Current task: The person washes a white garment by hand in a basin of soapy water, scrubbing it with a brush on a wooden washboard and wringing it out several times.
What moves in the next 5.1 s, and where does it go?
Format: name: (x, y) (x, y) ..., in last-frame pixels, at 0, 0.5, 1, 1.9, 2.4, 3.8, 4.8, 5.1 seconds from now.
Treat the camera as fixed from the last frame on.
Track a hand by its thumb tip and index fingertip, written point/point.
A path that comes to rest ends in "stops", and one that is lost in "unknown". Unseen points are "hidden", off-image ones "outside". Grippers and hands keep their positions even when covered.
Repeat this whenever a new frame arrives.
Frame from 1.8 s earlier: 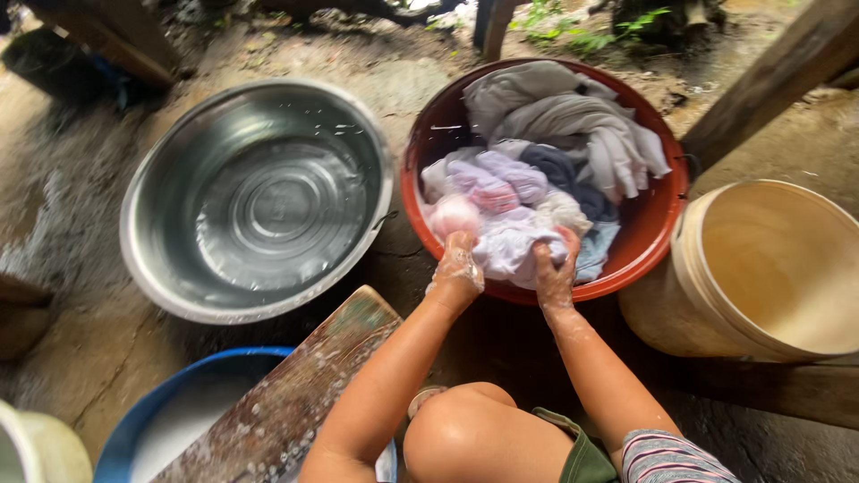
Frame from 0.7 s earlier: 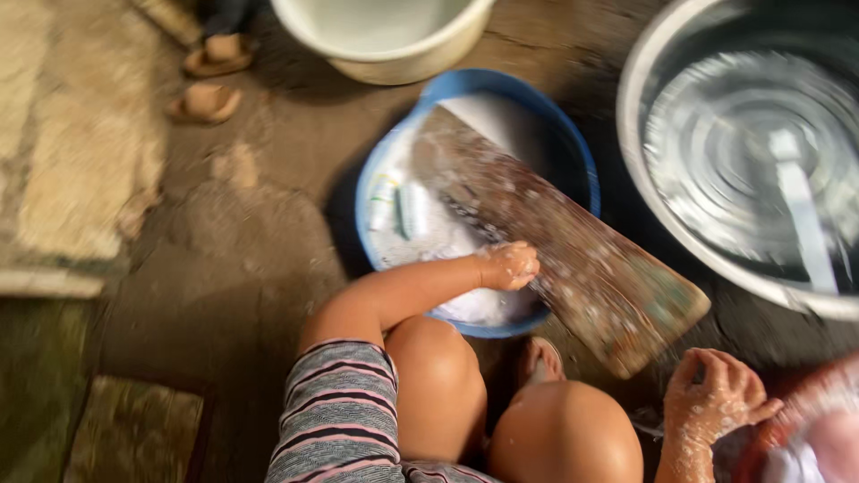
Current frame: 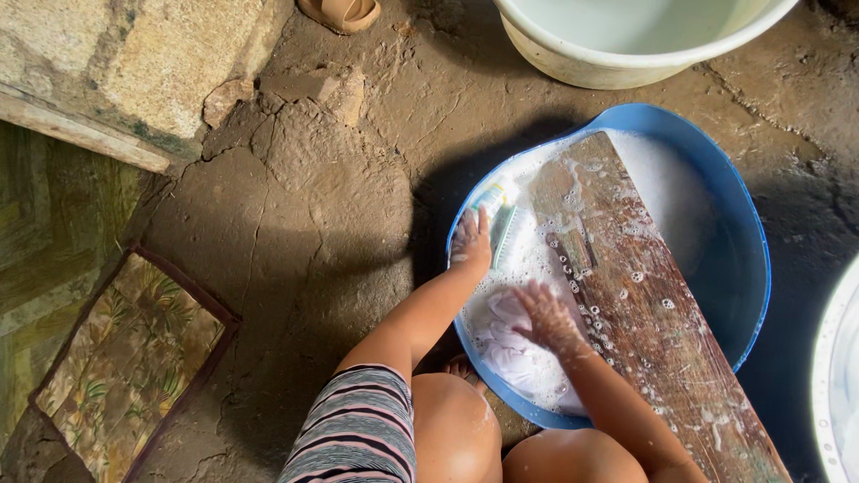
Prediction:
white garment with small coloured print: (515, 342) (524, 322) (530, 311) (532, 295) (587, 278) (587, 294) (630, 270) (622, 267)
small white bottle with pink cap: (486, 201) (472, 191) (487, 189) (447, 161) stops
wooden washboard plank: (647, 311) (647, 311) (647, 311) (647, 311) (647, 311) (651, 273) (684, 280) (684, 280)
left hand: (484, 238)/(486, 209) (483, 224)/(479, 208) (494, 193)/(488, 186) (495, 222)/(494, 205) (579, 284)/(587, 252) (566, 198)/(555, 208) (563, 208)/(555, 195) (512, 254)/(508, 244)
right hand: (516, 324)/(515, 285) (524, 327)/(531, 299) (506, 247)/(527, 204) (538, 303)/(544, 271) (609, 256)/(581, 255) (623, 338)/(632, 317) (707, 272)/(725, 257) (647, 299)/(680, 288)

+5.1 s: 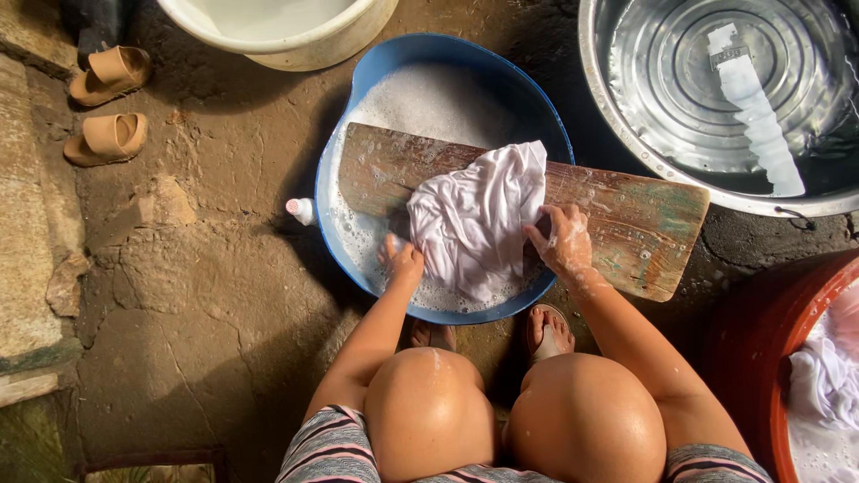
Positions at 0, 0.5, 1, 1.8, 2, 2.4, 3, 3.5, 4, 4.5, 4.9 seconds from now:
white garment with small coloured print: (481, 219) (476, 219) (476, 238) (456, 242) (460, 234) (465, 222) (485, 235) (481, 224) (497, 226) (470, 215) (477, 222)
green scrub brush with white bristles: (390, 266) (390, 266) (390, 266) (390, 266) (390, 266) (410, 247) (444, 216) (484, 184) (484, 188) (544, 226) (405, 221)
left hand: (417, 250)/(410, 243) (504, 236)/(474, 199) (490, 201)/(488, 196) (499, 209)/(499, 213) (489, 198)/(483, 201) (393, 240)/(359, 243) (461, 239)/(444, 201) (495, 215)/(471, 183) (470, 177)/(458, 173) (492, 183)/(471, 154) (418, 217)/(398, 214)
right hand: (529, 228)/(549, 204) (517, 207)/(516, 197) (493, 246)/(499, 221) (471, 208)/(467, 203) (486, 197)/(480, 195) (530, 203)/(534, 177) (523, 225)/(520, 216) (538, 219)/(541, 220) (550, 227)/(559, 229) (563, 233)/(564, 232) (536, 229)/(549, 236)

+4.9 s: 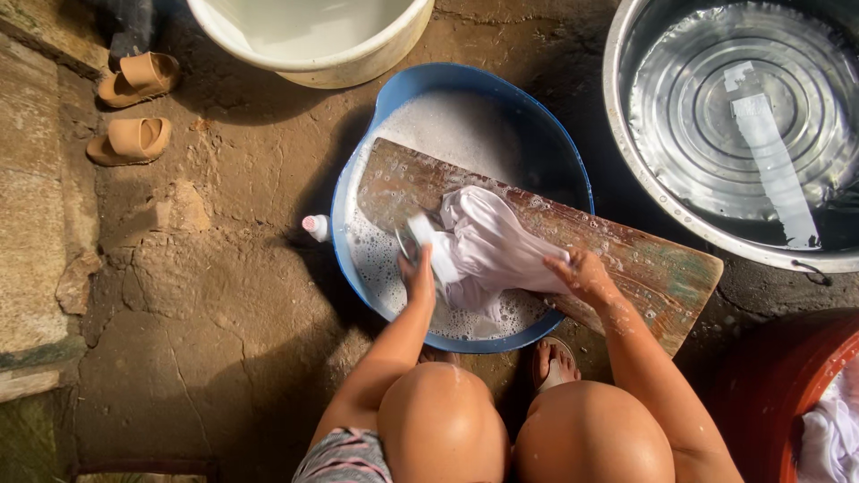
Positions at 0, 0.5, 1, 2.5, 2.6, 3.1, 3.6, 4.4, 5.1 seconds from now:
white garment with small coloured print: (490, 248) (515, 240) (518, 238) (486, 282) (461, 276) (494, 252) (514, 265) (478, 249) (503, 260)
green scrub brush with white bristles: (421, 244) (434, 211) (441, 201) (417, 261) (385, 269) (385, 253) (502, 209) (532, 243) (429, 202)
left hand: (433, 240)/(412, 236) (450, 228)/(411, 203) (468, 227)/(449, 191) (420, 252)/(421, 254) (396, 254)/(394, 256) (406, 258)/(369, 248) (505, 227)/(486, 198) (519, 255)/(521, 212) (445, 213)/(409, 190)
right hand: (550, 259)/(562, 266) (577, 228)/(565, 224) (594, 244)/(589, 248) (505, 311)/(498, 308) (497, 313)/(488, 308) (578, 248)/(600, 235) (581, 263)/(585, 255) (587, 253)/(596, 253) (592, 237)/(589, 243)

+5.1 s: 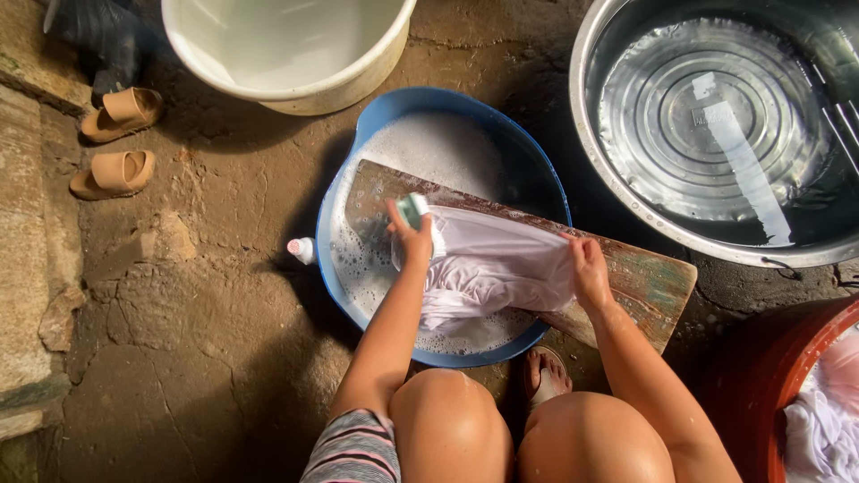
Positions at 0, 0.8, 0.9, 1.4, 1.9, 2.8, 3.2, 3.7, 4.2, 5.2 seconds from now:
white garment with small coloured print: (490, 266) (458, 265) (491, 267) (493, 272) (499, 267) (498, 263) (482, 275) (491, 272) (471, 296) (502, 286)
green scrub brush with white bristles: (415, 213) (522, 265) (472, 231) (447, 222) (438, 212) (454, 208) (369, 285) (369, 285) (396, 270) (452, 240)
left hand: (431, 223)/(394, 202) (521, 284)/(516, 238) (474, 247)/(463, 208) (460, 241)/(446, 206) (457, 228)/(438, 193) (458, 220)/(443, 186) (448, 258)/(444, 215) (445, 248)/(438, 248) (398, 252)/(401, 249) (475, 252)/(449, 229)
right hand: (574, 239)/(572, 245) (551, 266)/(554, 262) (555, 268)/(555, 261) (568, 275)/(568, 270) (572, 256)/(576, 254) (570, 260)/(574, 262) (522, 239)/(517, 248) (568, 239)/(559, 242) (557, 261)/(549, 267) (553, 252)/(560, 251)

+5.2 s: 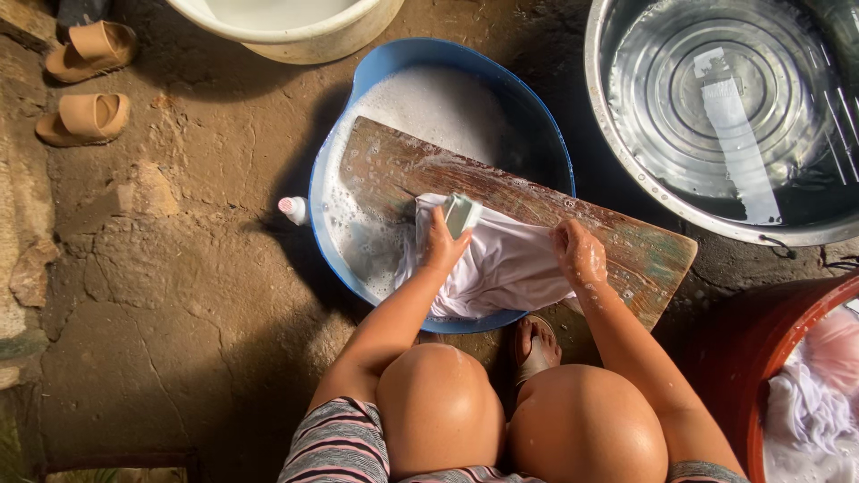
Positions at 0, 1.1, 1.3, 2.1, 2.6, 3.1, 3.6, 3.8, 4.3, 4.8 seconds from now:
white garment with small coloured print: (499, 264) (498, 260) (502, 263) (497, 259) (497, 266) (497, 279) (485, 263) (489, 261) (480, 265) (491, 249)
green scrub brush with white bristles: (459, 215) (515, 224) (448, 199) (446, 204) (374, 271) (374, 271) (374, 271) (374, 265) (374, 258) (454, 231)
left hand: (472, 228)/(446, 203) (504, 238)/(501, 198) (458, 196)/(435, 164) (451, 203)/(433, 162) (482, 209)/(488, 193) (493, 218)/(488, 215) (398, 219)/(400, 220) (417, 202)/(414, 198) (391, 248)/(355, 251) (469, 233)/(451, 208)
right hand: (553, 232)/(560, 232) (565, 229)/(570, 232) (565, 235)/(570, 234) (568, 239)/(574, 239) (541, 238)/(547, 229) (501, 223)/(501, 227) (576, 237)/(569, 234) (559, 256)/(561, 255) (557, 249)/(569, 236) (556, 244)/(565, 235)

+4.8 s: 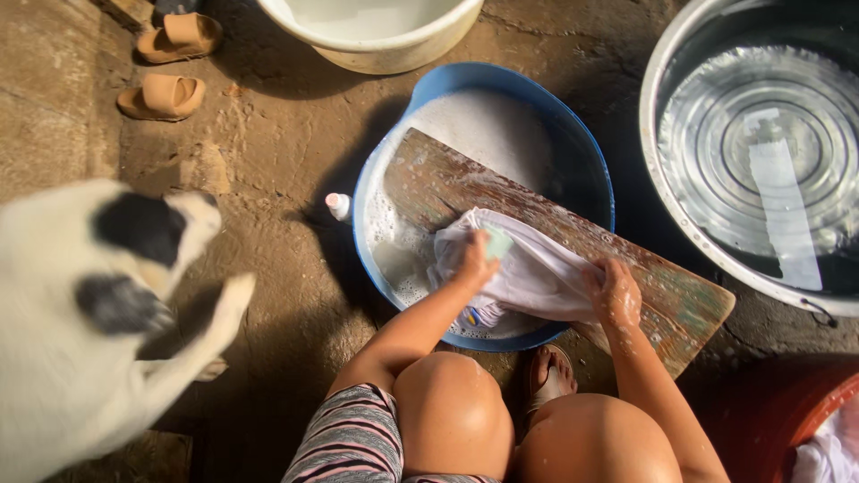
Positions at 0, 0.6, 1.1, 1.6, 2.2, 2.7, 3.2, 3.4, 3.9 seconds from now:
white garment with small coloured print: (521, 271) (508, 280) (511, 279) (506, 277) (511, 275) (513, 270) (503, 276) (505, 275) (518, 295)
green scrub brush with white bristles: (494, 243) (462, 209) (490, 218) (444, 227) (457, 209) (452, 201) (432, 211) (383, 242) (383, 242)
left hand: (500, 254)/(486, 228) (467, 222)/(448, 200) (479, 232)/(462, 212) (452, 234)/(419, 212) (476, 216)/(460, 197) (471, 208)/(452, 189) (442, 212)/(414, 183) (453, 224)/(447, 190) (503, 265)/(501, 270)
right hand: (586, 275)/(596, 268) (576, 289)/(571, 278) (578, 285)/(582, 281) (584, 264)/(586, 263) (599, 266)/(598, 271) (598, 268)/(601, 271) (593, 272)/(597, 274) (573, 275)/(584, 271) (528, 275)/(526, 270)

